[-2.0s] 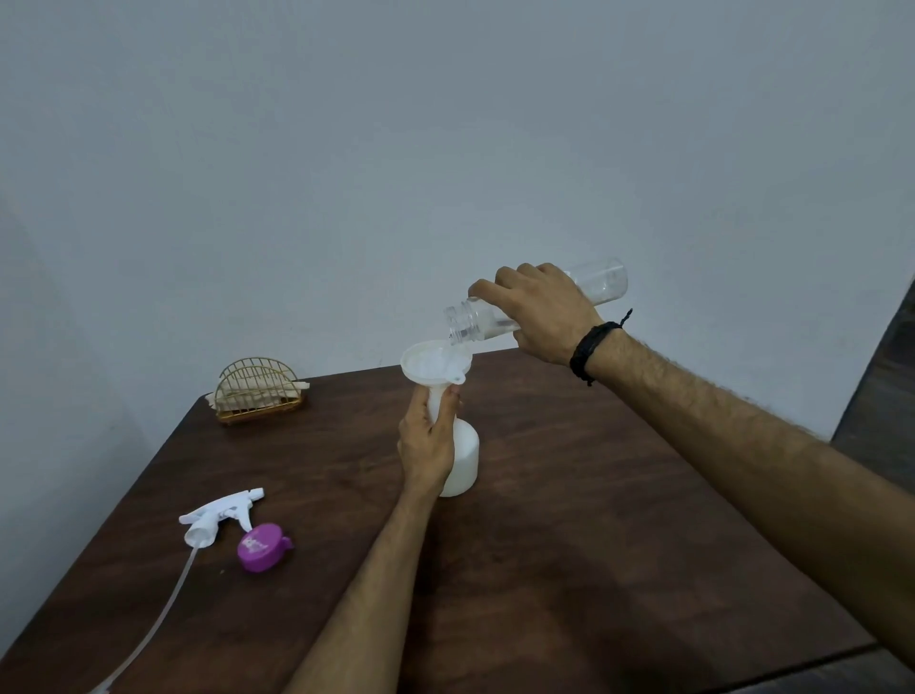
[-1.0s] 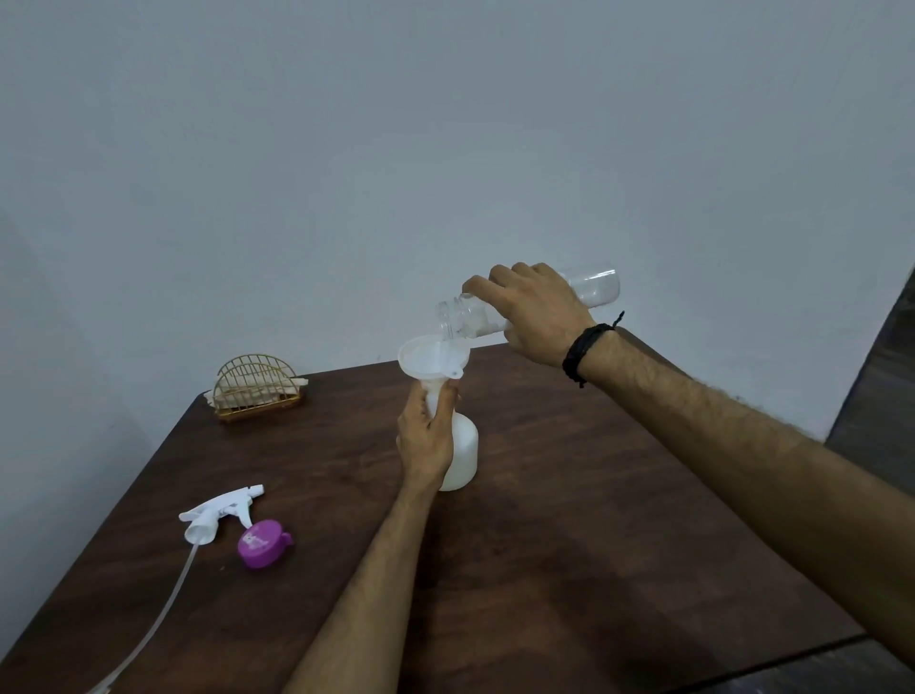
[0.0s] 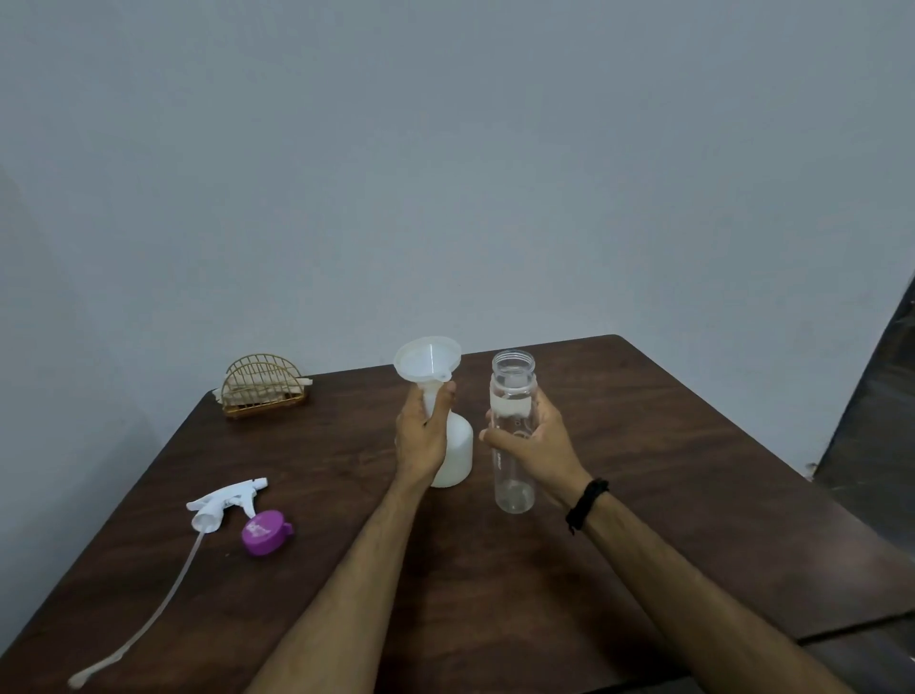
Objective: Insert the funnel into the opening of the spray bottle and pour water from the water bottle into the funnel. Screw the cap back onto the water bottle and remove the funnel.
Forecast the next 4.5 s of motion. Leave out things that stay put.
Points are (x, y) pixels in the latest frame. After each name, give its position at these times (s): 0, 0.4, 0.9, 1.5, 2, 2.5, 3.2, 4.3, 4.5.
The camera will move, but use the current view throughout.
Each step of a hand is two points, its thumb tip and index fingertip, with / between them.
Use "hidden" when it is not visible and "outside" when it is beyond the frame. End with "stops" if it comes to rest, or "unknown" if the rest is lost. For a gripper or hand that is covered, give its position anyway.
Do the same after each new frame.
clear water bottle: (513, 434) (462, 456) (363, 462) (360, 453) stops
purple bottle cap: (265, 532) (265, 532) (270, 524) (277, 514) (325, 371) (352, 379) (343, 379) stops
left hand: (450, 383)/(446, 384) (431, 427)/(392, 395) (306, 521)/(289, 497) (297, 508)/(283, 494) (353, 360)/(354, 357) (386, 382)/(362, 369) (361, 386)/(362, 357) (333, 372)/(356, 374) (341, 377)/(341, 366)
right hand: (483, 438)/(496, 389) (432, 464)/(440, 409) (326, 470)/(344, 411) (328, 485)/(348, 440) (328, 482)/(350, 437) stops

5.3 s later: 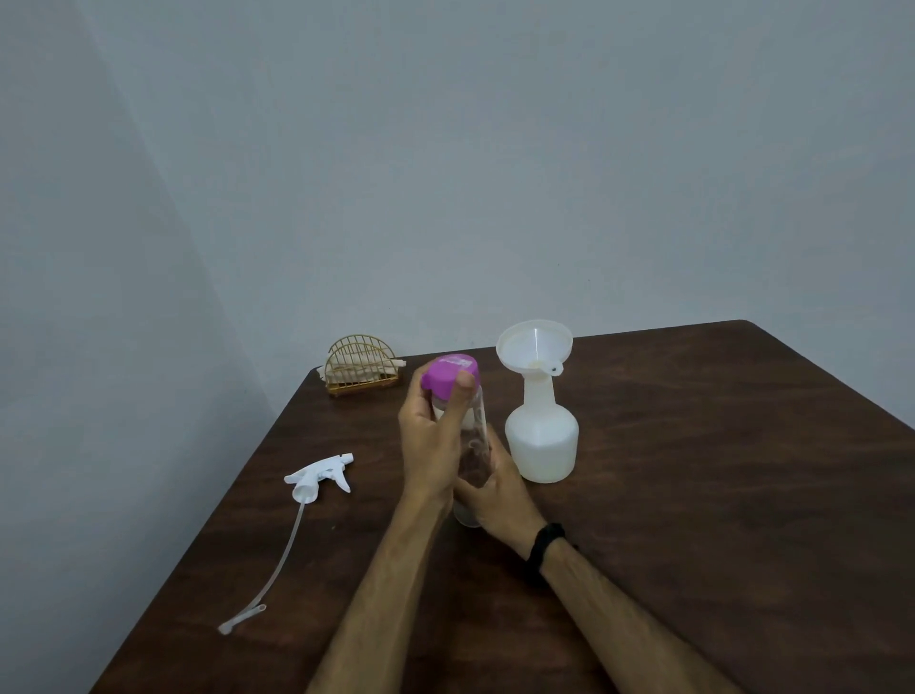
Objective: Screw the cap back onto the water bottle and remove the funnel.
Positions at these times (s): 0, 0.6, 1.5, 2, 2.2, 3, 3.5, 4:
clear water bottle: (469, 446) (468, 446) (473, 455) (470, 457) (470, 458) (608, 448) (650, 368) (623, 318)
purple bottle cap: (452, 376) (453, 378) (453, 378) (447, 380) (449, 379) (606, 370) (649, 304) (622, 265)
white plastic funnel: (535, 348) (535, 348) (535, 348) (536, 347) (537, 310) (711, 439) (699, 396) (676, 353)
left hand: (472, 366)/(460, 362) (435, 365)/(444, 355) (483, 385)/(464, 378) (477, 405)/(453, 376) (480, 403)/(450, 373) (640, 489)/(602, 438) (676, 416)/(641, 392) (640, 361)/(605, 353)
right hand: (430, 474)/(451, 418) (428, 473)/(449, 420) (525, 443)/(543, 449) (516, 373)/(561, 335) (525, 339)/(558, 307) (702, 413)/(716, 415) (688, 386)/(695, 390) (665, 348)/(671, 349)

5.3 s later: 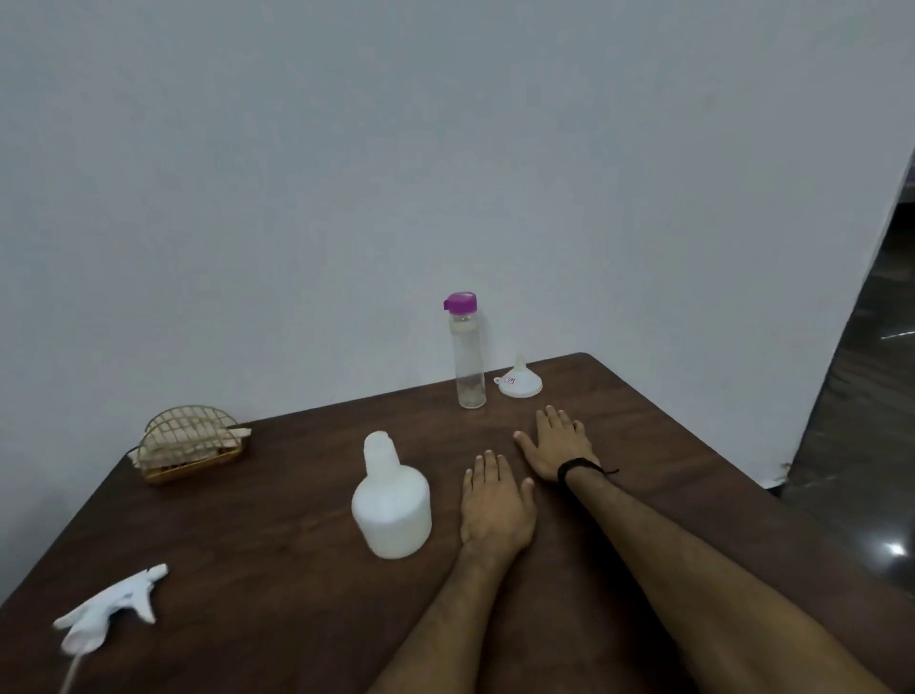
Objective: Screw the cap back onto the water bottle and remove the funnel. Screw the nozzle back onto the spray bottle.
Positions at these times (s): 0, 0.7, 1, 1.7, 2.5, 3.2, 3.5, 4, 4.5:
white spray bottle body: (390, 502) (390, 502) (390, 502) (391, 501) (379, 520) stops
white trigger spray nozzle with tube: (110, 602) (110, 602) (110, 602) (186, 567) (205, 352) (188, 198) (213, 205) (238, 198) (215, 188)
left hand: (526, 477)/(497, 451) (342, 586)/(341, 583) (113, 605)/(38, 598) (178, 586)/(146, 585) (235, 391)/(243, 383) (220, 250)/(237, 242) (250, 257)/(261, 252) (270, 257)/(270, 246) (250, 244)/(260, 233)
right hand: (520, 431)/(544, 409) (446, 443)/(432, 445) (420, 459)/(402, 451) (370, 506)/(399, 461) (302, 539)/(305, 516) (386, 378)/(381, 375) (400, 391)/(392, 383) (403, 414)/(373, 401) (403, 398)/(381, 373)

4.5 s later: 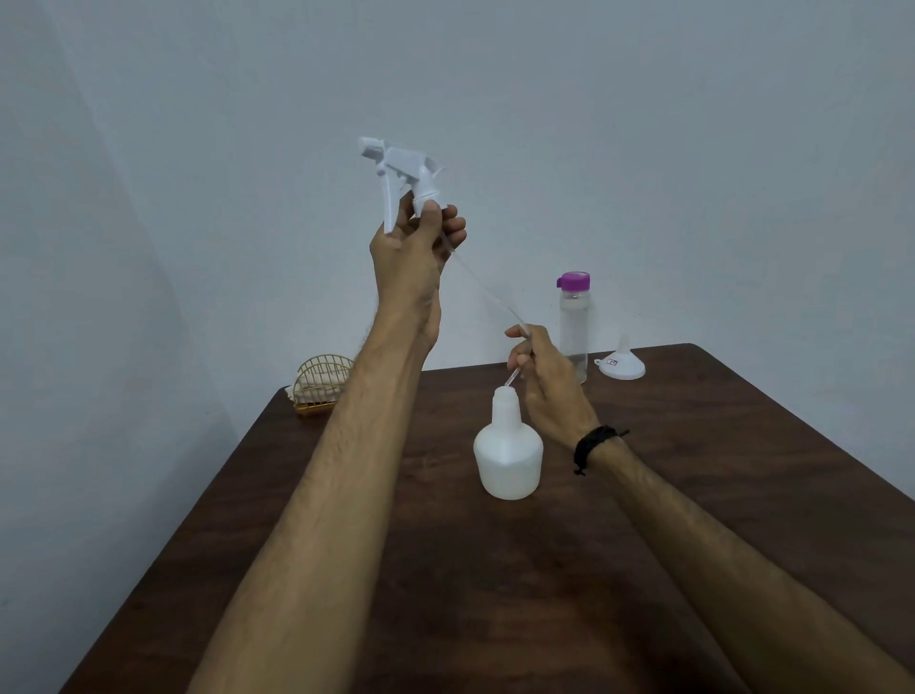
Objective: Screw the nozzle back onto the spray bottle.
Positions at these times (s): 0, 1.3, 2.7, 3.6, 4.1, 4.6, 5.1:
white trigger spray nozzle with tube: (405, 166) (428, 214) (493, 370) (496, 373) (491, 370) (496, 369) (496, 364)
left hand: (433, 211)/(439, 203) (451, 256)/(451, 247) (512, 390)/(510, 380) (513, 391)/(504, 389) (499, 385)/(507, 380) (525, 387)/(492, 387) (509, 380)/(497, 375)
right hand: (528, 356)/(511, 333) (503, 378)/(491, 378) (498, 428)/(498, 415) stops

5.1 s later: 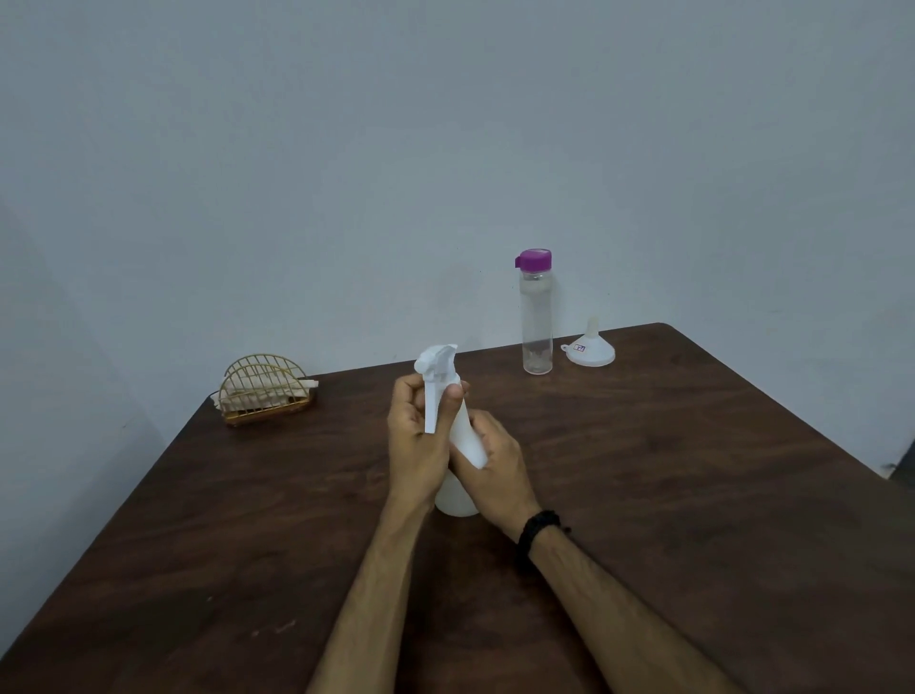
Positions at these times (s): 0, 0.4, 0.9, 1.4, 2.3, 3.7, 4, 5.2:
white spray bottle body: (466, 452) (467, 453) (468, 454) (466, 454) (466, 455) (467, 456) (466, 456) (460, 493)
white trigger spray nozzle with tube: (437, 363) (434, 370) (435, 370) (428, 371) (430, 370) (437, 374) (433, 373) (435, 384)
left hand: (454, 383)/(443, 375) (445, 389)/(451, 375) (444, 390)/(446, 373) (433, 391)/(449, 380) (437, 392)/(444, 370) (459, 394)/(446, 376) (448, 397)/(456, 387) (474, 467)/(459, 444)
right hand: (440, 435)/(446, 426) (439, 434)/(447, 426) (440, 437)/(448, 427) (440, 436)/(450, 432) (438, 436)/(446, 428) (444, 438)/(450, 426) (442, 437)/(448, 429) (464, 437)/(469, 409)

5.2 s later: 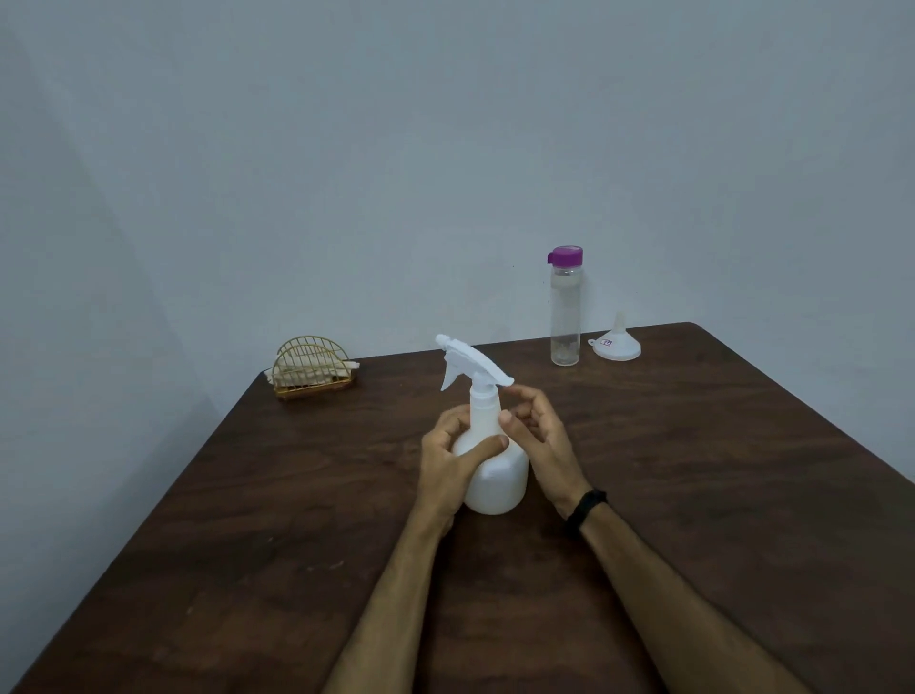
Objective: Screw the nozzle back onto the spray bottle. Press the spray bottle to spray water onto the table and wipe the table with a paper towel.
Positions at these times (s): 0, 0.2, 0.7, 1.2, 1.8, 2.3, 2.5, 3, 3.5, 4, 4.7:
white spray bottle body: (492, 459) (494, 475) (522, 486) (585, 519) (618, 535) (625, 531) (627, 532) (602, 493) (568, 412) (522, 363) (510, 336)
white trigger spray nozzle with tube: (472, 363) (479, 370) (502, 372) (511, 424) (535, 434) (539, 425) (538, 426) (546, 381) (549, 323) (507, 300) (495, 277)
left hand: (505, 438)/(491, 419) (504, 459)/(497, 434) (564, 529)/(504, 451) (631, 529)/(576, 506) (677, 551)/(606, 519) (689, 542)/(607, 513) (689, 542)/(606, 513) (654, 515)/(575, 477) (612, 434)/(549, 382) (553, 389)/(502, 348) (529, 358)/(493, 322)
right hand: (497, 410)/(501, 388) (483, 425)/(482, 385) (467, 429)/(467, 398) (490, 431)/(503, 471) (512, 444)/(536, 485) (516, 436)/(532, 477) (515, 437)/(548, 480) (533, 391)/(526, 429) (593, 398)/(573, 390) (551, 417)/(551, 393) (543, 411)/(544, 385)

